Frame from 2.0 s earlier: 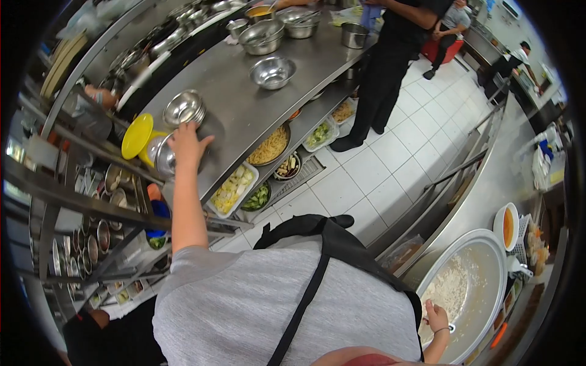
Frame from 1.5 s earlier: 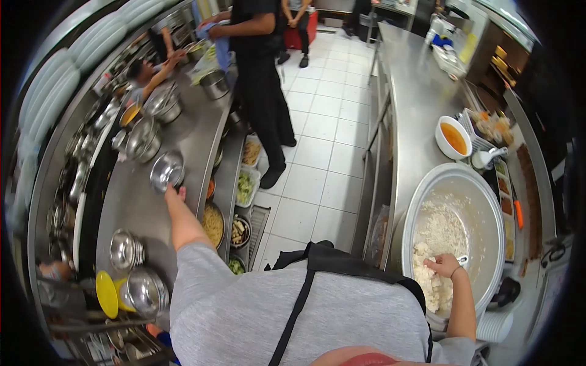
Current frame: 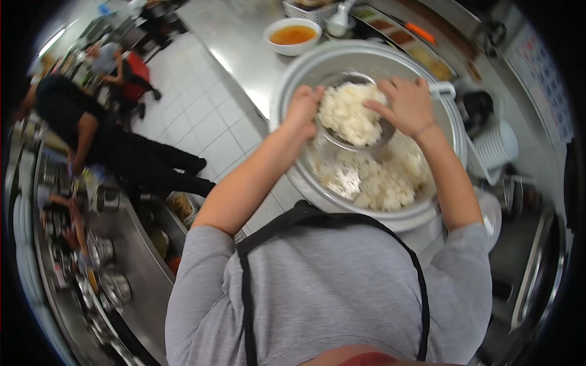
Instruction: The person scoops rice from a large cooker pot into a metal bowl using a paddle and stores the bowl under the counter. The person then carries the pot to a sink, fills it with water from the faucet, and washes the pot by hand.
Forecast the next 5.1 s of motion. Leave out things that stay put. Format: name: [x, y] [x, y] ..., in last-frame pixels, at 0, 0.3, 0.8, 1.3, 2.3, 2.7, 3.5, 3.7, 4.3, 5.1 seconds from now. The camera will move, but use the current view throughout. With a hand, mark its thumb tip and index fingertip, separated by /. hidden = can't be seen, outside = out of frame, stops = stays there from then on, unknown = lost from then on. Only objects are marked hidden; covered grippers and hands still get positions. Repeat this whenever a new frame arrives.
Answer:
small metal bowl: [353, 113] [362, 117] [354, 111] [343, 99] [342, 108] [351, 117] [342, 96] [341, 96] [340, 97] [341, 104]
white rice paddle: [403, 93] [420, 79] [404, 67] [413, 139] [421, 132] [396, 96] [422, 110] [394, 124] [393, 122] [390, 170]
left hand: [321, 87]/[318, 92] [330, 87]/[325, 96] [320, 85]/[318, 94] [304, 80]/[304, 89] [323, 87]/[317, 87] [326, 90]/[324, 95] [312, 74]/[309, 79] [311, 74]/[308, 80] [310, 74]/[307, 79] [317, 77]/[311, 84]
right hand: [368, 103]/[384, 88] [376, 85]/[398, 88] [434, 71]/[422, 60] [412, 140]/[413, 139] [407, 121]/[411, 130] [392, 105]/[399, 88] [431, 117]/[427, 112] [386, 123]/[386, 119] [392, 124]/[394, 120] [398, 169]/[399, 171]

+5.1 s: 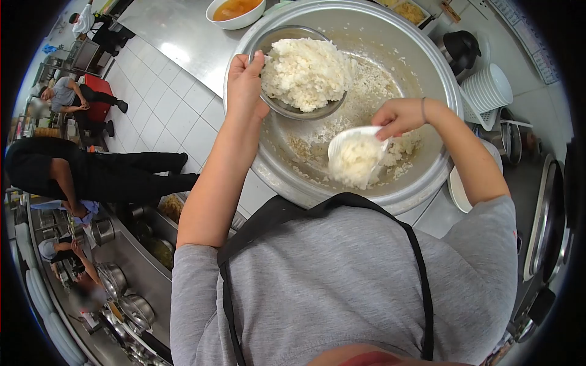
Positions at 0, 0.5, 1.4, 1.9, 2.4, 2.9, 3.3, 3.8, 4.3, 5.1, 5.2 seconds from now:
small metal bowl: [299, 73] [311, 79] [307, 79] [303, 78] [301, 77] [304, 77] [294, 64] [296, 67] [298, 70] stops
white rice paddle: [371, 139] [365, 54] [416, 101] [365, 144] [403, 76] [346, 54] [400, 41] [351, 138] [421, 91] [366, 142] [365, 125]
left hand: [259, 51]/[254, 61] [267, 54]/[266, 62] [264, 55]/[263, 61] [261, 54]/[258, 61] [259, 54]/[258, 61] [259, 53]/[257, 60] [243, 50]/[243, 58] [245, 52]/[243, 60] [247, 53]/[247, 60] stops
right hand: [380, 138]/[382, 139] [375, 71]/[367, 47] [420, 96]/[420, 97] [364, 148]/[363, 141] [413, 75]/[405, 74] [368, 87]/[356, 57] [407, 52]/[401, 51] [357, 135]/[353, 129] [420, 83]/[418, 80] [367, 146]/[362, 134] [368, 130]/[359, 119]

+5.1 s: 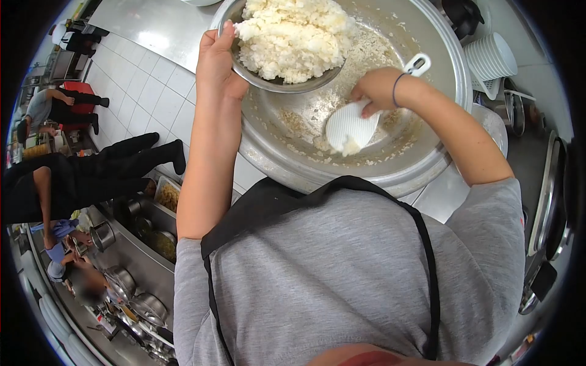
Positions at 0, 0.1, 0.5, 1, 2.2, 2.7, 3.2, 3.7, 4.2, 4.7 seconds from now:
small metal bowl: [285, 40] [284, 40] [284, 40] [285, 36] [123, 166] [151, 231] [116, 226] [94, 206] [95, 200] [106, 200]
white rice paddle: [366, 112] [365, 94] [347, 119] outside [370, 89] [311, 147] hidden hidden hidden hidden
left hand: [228, 22]/[228, 31] [227, 24]/[227, 31] [228, 23]/[228, 29] [226, 24]/[226, 31] [97, 201]/[105, 203] [145, 255]/[150, 257] [116, 247]/[120, 250] [103, 227]/[104, 228] [103, 220]/[104, 220] [108, 218]/[109, 217]
right hand: [369, 116]/[361, 103] [368, 99]/[358, 87] [351, 119]/[340, 110] outside [397, 88]/[377, 63] [267, 76]/[222, 53] [97, 175]/[103, 170] [81, 180]/[83, 184] [82, 183]/[84, 185] [92, 188]/[104, 195]

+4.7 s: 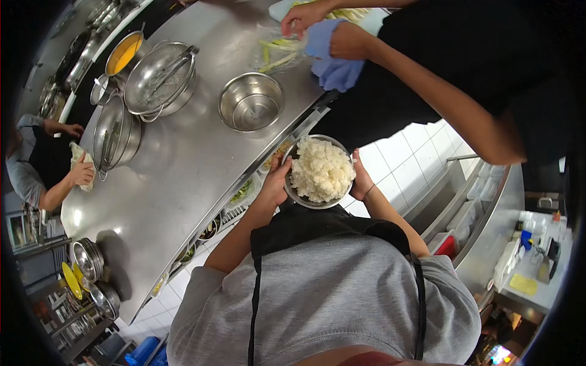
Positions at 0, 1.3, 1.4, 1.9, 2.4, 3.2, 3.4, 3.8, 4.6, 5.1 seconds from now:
small metal bowl: [319, 172] [302, 156] [302, 155] [303, 156] [305, 151] [306, 149] [314, 138] [328, 103] [324, 100] [330, 95]
gray plastic bin: [330, 99] [330, 99] [342, 96] [343, 99] [342, 101] [344, 98] [347, 96] [352, 91] stops
left hand: [287, 157]/[290, 151] [277, 156]/[281, 156] [278, 157]/[283, 156] [279, 158]/[283, 157] [280, 154]/[284, 152] [281, 151]/[285, 150] [288, 136]/[291, 138] [305, 113]/[303, 109] [310, 98]/[311, 100] [314, 90]/[321, 89]
right hand: [358, 149]/[330, 156] [341, 99]/[355, 84] [331, 99]/[330, 83] [333, 88]/[335, 76] [329, 84]/[330, 75] [338, 75]/[340, 70] [331, 80]/[333, 77] [355, 64]/[356, 64] [346, 73]/[346, 74] [351, 67]/[352, 69]

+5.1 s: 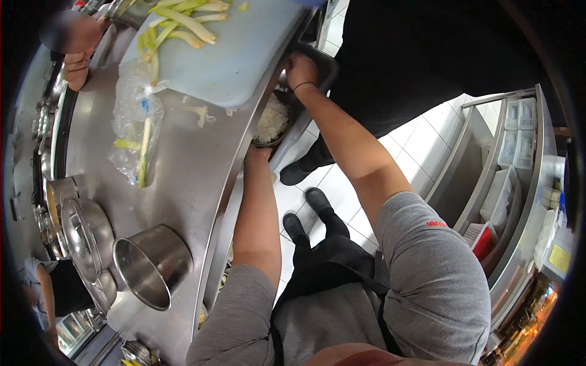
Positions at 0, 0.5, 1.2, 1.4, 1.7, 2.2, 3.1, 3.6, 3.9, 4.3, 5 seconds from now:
small metal bowl: [272, 120] [274, 123] [260, 141] [260, 141] hidden hidden hidden hidden hidden hidden hidden
gray plastic bin: [295, 101] [292, 103] [273, 131] [272, 137] hidden hidden hidden hidden hidden hidden hidden
left hand: [246, 125]/[257, 115] [244, 131]/[245, 130] [254, 270]/[253, 257] [260, 346]/[242, 343] outside outside outside outside outside outside outside
right hand: [281, 65]/[284, 65] [282, 82]/[288, 75] [299, 140]/[276, 124] [291, 210]/[277, 198] [248, 315]/[238, 314] outside outside outside outside outside outside

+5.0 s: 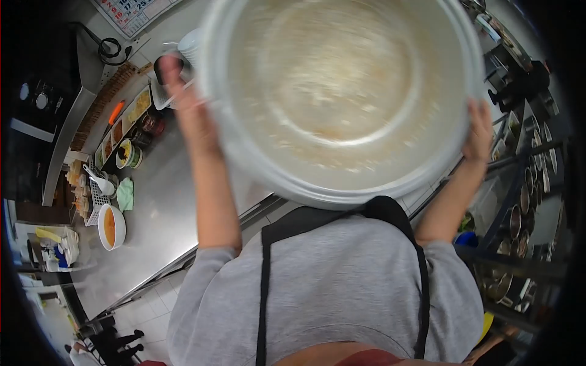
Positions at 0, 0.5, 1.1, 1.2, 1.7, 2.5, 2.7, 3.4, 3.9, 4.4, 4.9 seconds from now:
large rice cooker pot: [341, 78] [465, 130] [452, 113] [449, 111] [456, 117] [488, 96] [494, 98] [510, 91] [528, 115] [544, 125] [558, 121]
crumpled beige rag: [433, 62] [433, 62] [397, 57] [393, 58] [381, 46] hidden hidden hidden hidden hidden hidden
left hand: [206, 96]/[166, 59] [412, 58]/[403, 50] [400, 54]/[400, 48] [399, 55]/[401, 50] [400, 51]/[397, 44] [474, 48]/[471, 46] [479, 67]/[477, 65] [483, 83]/[479, 85] [518, 96]/[516, 102] [535, 111]/[533, 117] [549, 112]/[549, 117]
right hand: [472, 102]/[474, 95] [534, 147]/[532, 150] [488, 75]/[491, 79] [476, 70]/[479, 75] [482, 97]/[485, 100] [503, 82]/[505, 85] [506, 84]/[508, 87] [523, 86]/[524, 87] [542, 110]/[543, 111] [554, 113]/[555, 114] unknown

